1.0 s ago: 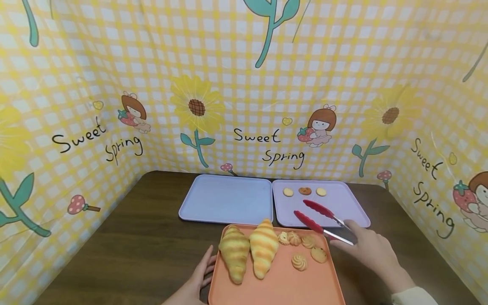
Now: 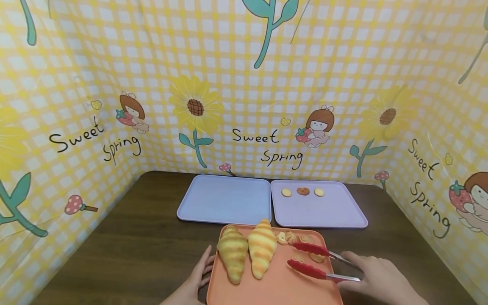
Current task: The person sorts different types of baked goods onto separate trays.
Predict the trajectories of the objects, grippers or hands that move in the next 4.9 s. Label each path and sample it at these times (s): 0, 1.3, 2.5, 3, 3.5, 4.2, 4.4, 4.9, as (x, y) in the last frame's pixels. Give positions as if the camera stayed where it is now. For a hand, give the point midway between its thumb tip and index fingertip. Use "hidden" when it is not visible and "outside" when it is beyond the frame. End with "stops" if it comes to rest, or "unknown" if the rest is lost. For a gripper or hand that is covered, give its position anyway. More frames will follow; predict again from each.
red-tipped metal tongs: (327, 264) (333, 263) (326, 230) (326, 219) (331, 208) (343, 203) (346, 202) (350, 203)
golden swirl cookie: (297, 262) (300, 254) (295, 221) (297, 210) (307, 197) (327, 190) (329, 189) (336, 190)
right hand: (328, 270) (335, 271) (326, 236) (325, 226) (330, 217) (341, 209) (344, 208) (347, 209)

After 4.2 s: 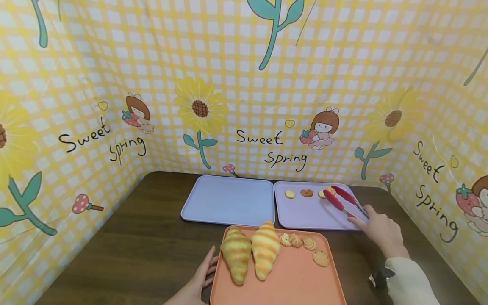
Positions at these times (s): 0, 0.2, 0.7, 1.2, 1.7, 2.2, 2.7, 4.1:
red-tipped metal tongs: (348, 205) (351, 204) (355, 205) (355, 208) (355, 206) (352, 206) (346, 214) (351, 255)
golden swirl cookie: (331, 192) (334, 191) (341, 193) (341, 196) stops
right hand: (346, 212) (348, 211) (352, 212) (352, 214) (352, 213) (350, 214) (346, 221) (354, 260)

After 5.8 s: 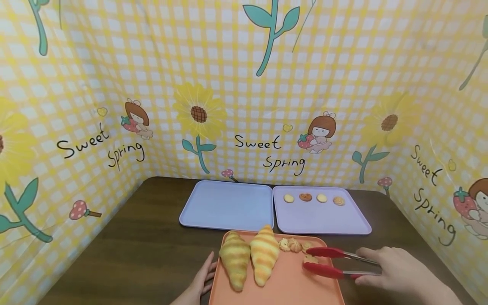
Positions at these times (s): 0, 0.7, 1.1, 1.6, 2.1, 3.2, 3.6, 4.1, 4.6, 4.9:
red-tipped metal tongs: (343, 263) (333, 255) (328, 245) (321, 233) (315, 220) (310, 216) (310, 214) (314, 219) (319, 232) (327, 243)
chocolate chip cookie: (310, 259) (302, 250) (298, 238) (294, 226) (291, 213) stops
right hand: (345, 268) (336, 259) (328, 250) (321, 237) (314, 228) (308, 222) (309, 221) (313, 227) (318, 240) (327, 249)

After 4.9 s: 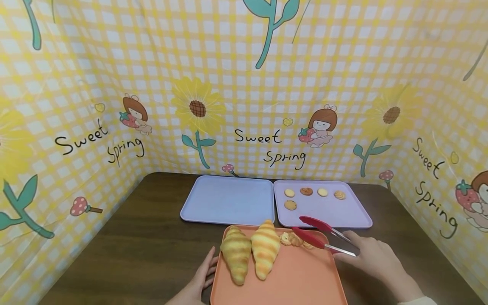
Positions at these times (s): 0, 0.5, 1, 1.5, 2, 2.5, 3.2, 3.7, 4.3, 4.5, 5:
red-tipped metal tongs: (328, 237) (337, 252) (337, 253) (337, 252) (336, 249) (334, 243) (331, 229) (328, 218) (328, 211) stops
golden swirl cookie: (308, 245) (308, 245) (308, 245) (310, 242) (309, 239) (307, 233) (304, 220) (304, 209) (307, 202) stops
right hand: (327, 244) (337, 258) (337, 260) (338, 260) (338, 256) (335, 250) (330, 237) (327, 227) (326, 219) stops

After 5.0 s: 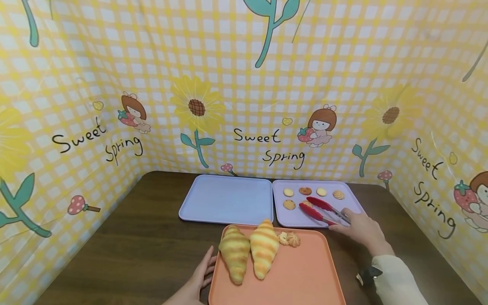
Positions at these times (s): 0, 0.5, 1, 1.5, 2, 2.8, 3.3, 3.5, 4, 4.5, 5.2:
red-tipped metal tongs: (327, 213) (328, 214) (329, 220) (329, 234) (326, 247) (323, 251) (323, 251) (323, 251) (325, 247) (329, 235) (333, 216)
browned ridged rosette cookie: (294, 240) (294, 240) (294, 240) (294, 240) (294, 240) (294, 240) (293, 238) (292, 238) (294, 234) (298, 222) (306, 199)
right hand: (326, 220) (327, 221) (329, 227) (329, 240) (326, 254) (323, 259) (323, 260) (324, 260) (327, 256) (328, 242) (332, 226)

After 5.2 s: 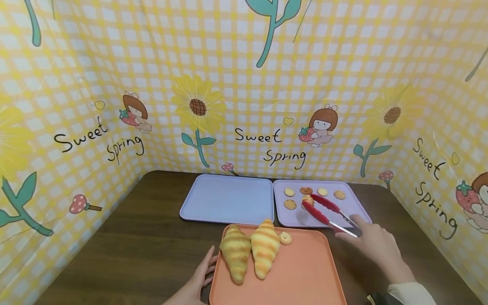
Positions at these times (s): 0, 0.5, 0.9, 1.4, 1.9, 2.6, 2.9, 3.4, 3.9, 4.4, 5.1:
red-tipped metal tongs: (334, 216) (343, 211) (344, 213) (344, 215) (344, 215) (330, 222) (324, 232) (318, 245) (316, 244) (317, 246) (320, 245)
browned ridged rosette cookie: (307, 199) (320, 194) (323, 199) (324, 202) stops
right hand: (333, 226) (342, 219) (343, 221) (343, 223) (343, 223) (329, 232) (323, 239) (318, 250) (316, 248) (318, 251) (321, 252)

